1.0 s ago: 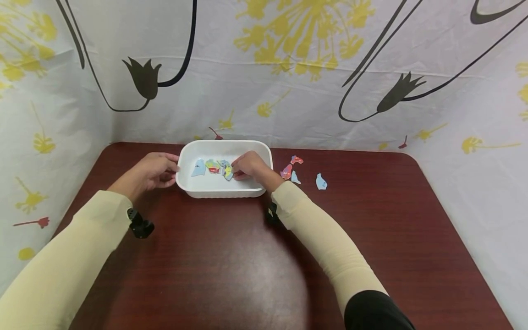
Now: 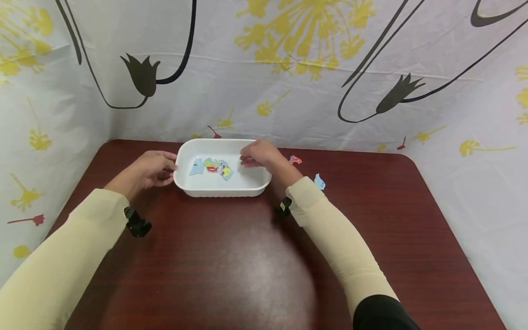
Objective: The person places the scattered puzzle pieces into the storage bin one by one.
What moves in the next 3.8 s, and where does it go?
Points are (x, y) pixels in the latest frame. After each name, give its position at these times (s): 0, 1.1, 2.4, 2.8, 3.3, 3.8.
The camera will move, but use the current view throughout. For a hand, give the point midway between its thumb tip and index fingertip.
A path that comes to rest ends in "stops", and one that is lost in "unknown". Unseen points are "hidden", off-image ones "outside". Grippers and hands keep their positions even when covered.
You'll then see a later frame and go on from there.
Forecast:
right hand: (246, 153) (287, 140) (300, 154) (299, 158) (300, 160) (302, 154)

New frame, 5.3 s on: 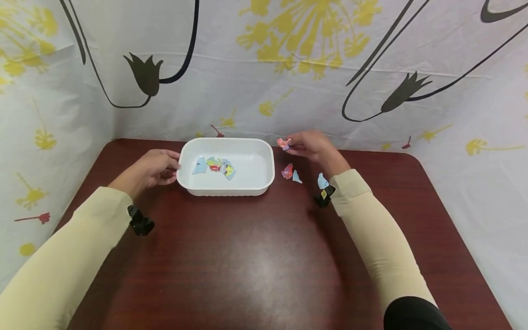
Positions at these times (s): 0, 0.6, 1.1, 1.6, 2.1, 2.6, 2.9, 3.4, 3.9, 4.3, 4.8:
red-orange puzzle piece: (284, 143) (267, 142) (255, 146) (244, 153) (237, 157) (236, 161) stops
right hand: (292, 140) (276, 140) (263, 143) (253, 151) (248, 153) (250, 160) (250, 162) (253, 155) (257, 137) (274, 131) (294, 138)

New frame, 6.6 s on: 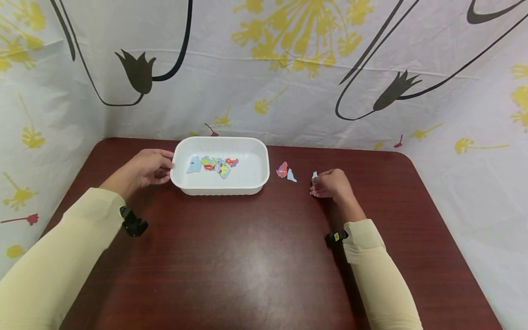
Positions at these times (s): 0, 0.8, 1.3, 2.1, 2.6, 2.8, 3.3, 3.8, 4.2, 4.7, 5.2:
larger light blue puzzle piece: (315, 179) (314, 178) (312, 177) (310, 158) (303, 143) (297, 139) (281, 137) (268, 140) (255, 146) (246, 155) (240, 164)
right hand: (319, 178) (320, 180) (320, 180) (321, 157) (316, 142) (310, 138) (294, 134) (277, 135) (265, 143) (256, 151) (256, 158)

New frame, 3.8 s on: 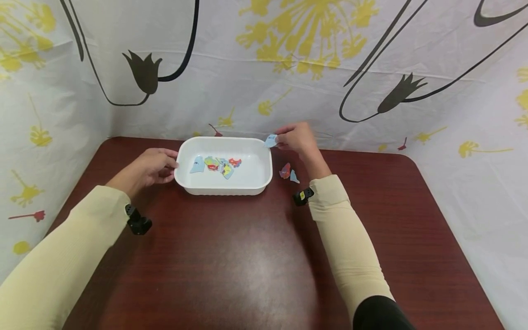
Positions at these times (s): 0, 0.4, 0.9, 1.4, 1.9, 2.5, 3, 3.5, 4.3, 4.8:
larger light blue puzzle piece: (271, 141) (259, 147) (249, 156) (244, 164) stops
right hand: (281, 136) (268, 143) (259, 152) (259, 159) (257, 158) (257, 157) (268, 150) (284, 151) (295, 165) (289, 172)

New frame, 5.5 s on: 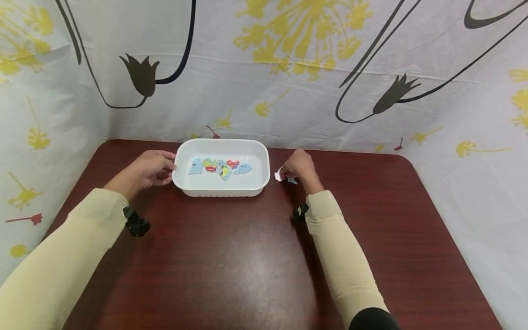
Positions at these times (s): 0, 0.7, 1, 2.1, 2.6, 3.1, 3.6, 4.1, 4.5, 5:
pink and red puzzle piece: (279, 175) (280, 162) (282, 153) (262, 143) (247, 144) (233, 154) (215, 166) (206, 173) (201, 178) (199, 178)
right hand: (287, 173) (291, 157) (295, 149) (275, 142) (261, 145) (246, 152) (229, 163) (218, 171) (215, 176) (215, 177)

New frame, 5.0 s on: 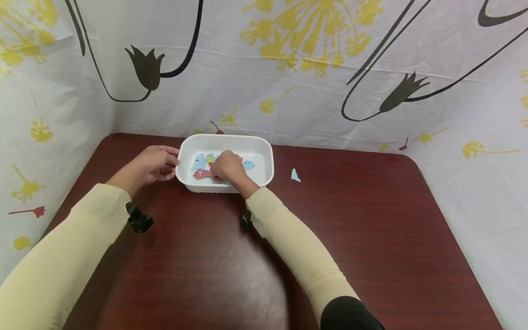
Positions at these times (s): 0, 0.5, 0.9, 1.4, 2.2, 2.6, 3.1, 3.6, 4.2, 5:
right hand: (218, 174) (221, 173) (227, 161) (249, 148) (277, 149) (288, 152) (299, 163) (299, 171) stops

